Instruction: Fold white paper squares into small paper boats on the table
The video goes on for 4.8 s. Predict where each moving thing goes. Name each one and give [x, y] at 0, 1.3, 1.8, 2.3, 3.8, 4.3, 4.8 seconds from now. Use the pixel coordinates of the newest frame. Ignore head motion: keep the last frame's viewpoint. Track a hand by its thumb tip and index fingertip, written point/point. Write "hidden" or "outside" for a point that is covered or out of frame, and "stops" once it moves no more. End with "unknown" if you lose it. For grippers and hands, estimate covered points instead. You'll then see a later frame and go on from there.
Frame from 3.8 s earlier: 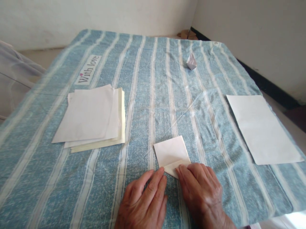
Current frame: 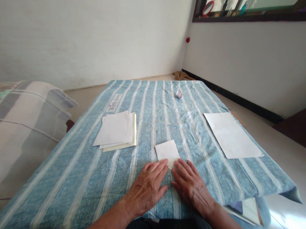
folded white paper: [168, 153] [169, 156] [160, 152] [160, 155] [165, 146] stops
left hand: [166, 183]/[170, 170] [169, 145]/[168, 143] [155, 153]/[152, 150] [150, 164]/[156, 159] [164, 150]/[159, 155] [165, 150]/[157, 157] [166, 149]/[159, 155]
right hand: [175, 181]/[171, 172] [180, 177]/[172, 170] [175, 143]/[171, 143] [173, 161]/[165, 159] [168, 157]/[169, 160] [167, 155]/[169, 160] [168, 155]/[170, 160]

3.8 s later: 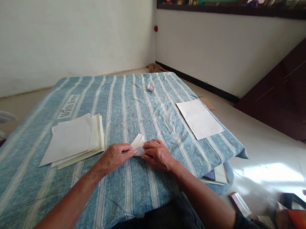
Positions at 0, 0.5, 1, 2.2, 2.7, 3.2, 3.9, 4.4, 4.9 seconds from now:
folded white paper: [138, 146] [138, 147] [138, 148] [137, 153] [136, 153] [137, 154] [137, 153] [137, 150] [139, 151]
left hand: [136, 151]/[133, 157] [137, 151]/[130, 160] [137, 149]/[131, 157] [130, 159]/[128, 167] [129, 159]/[130, 166] [129, 158]/[130, 166] [131, 157]/[130, 165] [134, 154]/[139, 156] [135, 157]/[139, 157]
right hand: [142, 157]/[144, 159] [141, 154]/[144, 159] [142, 154]/[144, 159] [148, 160]/[144, 159] [149, 161]/[143, 163] [150, 167]/[142, 163] [151, 167]/[141, 163] [151, 166]/[142, 163] [149, 168]/[143, 166]

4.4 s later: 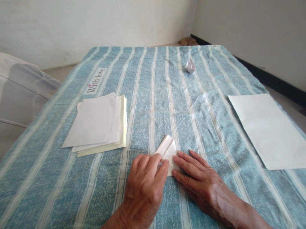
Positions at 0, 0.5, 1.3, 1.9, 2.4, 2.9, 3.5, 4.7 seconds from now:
folded white paper: [167, 155] [169, 156] [166, 156] [166, 156] [164, 157] [164, 161] [163, 163] [162, 155]
left hand: [166, 167]/[170, 167] [165, 168]/[169, 166] [160, 172]/[169, 165] [166, 179]/[172, 173] [161, 191]/[173, 177] [152, 192]/[165, 182] [153, 210]/[166, 196] [175, 219]/[177, 173]
right hand: [184, 183]/[171, 175] [183, 190]/[173, 181] [185, 185]/[174, 176] [185, 185]/[173, 177] [186, 186]/[173, 176] [186, 187]/[174, 178] [184, 187]/[172, 178] [183, 186]/[172, 173]

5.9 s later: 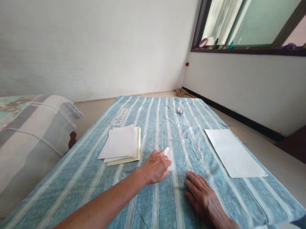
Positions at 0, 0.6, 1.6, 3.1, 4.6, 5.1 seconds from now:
folded white paper: [169, 158] [160, 171] [160, 135] stops
left hand: [168, 174]/[166, 171] [166, 167]/[166, 161] [155, 133]/[159, 132] [158, 142]/[160, 135] [156, 135]/[160, 136] [155, 135]/[161, 133]
right hand: [189, 191]/[184, 183] [178, 168]/[177, 174] [161, 137]/[161, 135] [164, 135]/[162, 135] [167, 134]/[166, 136] [166, 133]/[167, 136]

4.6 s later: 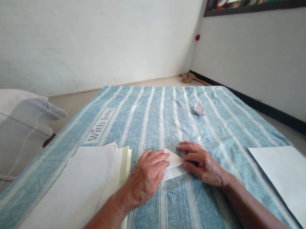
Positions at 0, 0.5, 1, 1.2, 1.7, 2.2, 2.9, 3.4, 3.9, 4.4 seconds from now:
folded white paper: [173, 166] [172, 167] [171, 167] [171, 167] [172, 166] [168, 167] [164, 169] [167, 166] stops
left hand: [163, 169]/[171, 166] [162, 166]/[172, 161] [158, 166]/[172, 161] [157, 165]/[172, 161] [160, 168]/[171, 168] [159, 166]/[172, 165] [151, 165]/[166, 159] [161, 165]/[168, 151] [154, 167]/[156, 147] [146, 170]/[154, 148]
right hand: [184, 163]/[183, 168] [182, 160]/[184, 165] [182, 159]/[186, 163] [183, 158]/[185, 163] [186, 153]/[185, 157] [173, 163]/[174, 170] [173, 166]/[176, 169] [173, 165]/[175, 167] [182, 162]/[186, 161] [189, 159]/[196, 157]

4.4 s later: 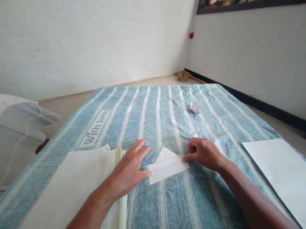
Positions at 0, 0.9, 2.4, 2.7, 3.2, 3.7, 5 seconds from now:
folded white paper: [167, 165] [169, 162] [157, 145] [157, 148] [158, 149] [166, 153] [167, 153]
left hand: [145, 171]/[151, 148] [152, 163]/[164, 148] [156, 149]/[155, 144] [162, 151]/[158, 144] [164, 150]/[162, 147] [152, 158]/[159, 158] [154, 156]/[151, 164]
right hand: [186, 157]/[193, 155] [189, 154]/[192, 153] [157, 174]/[163, 157] [156, 177]/[164, 153] [173, 162]/[165, 161] [181, 159]/[173, 159] [181, 155]/[181, 160]

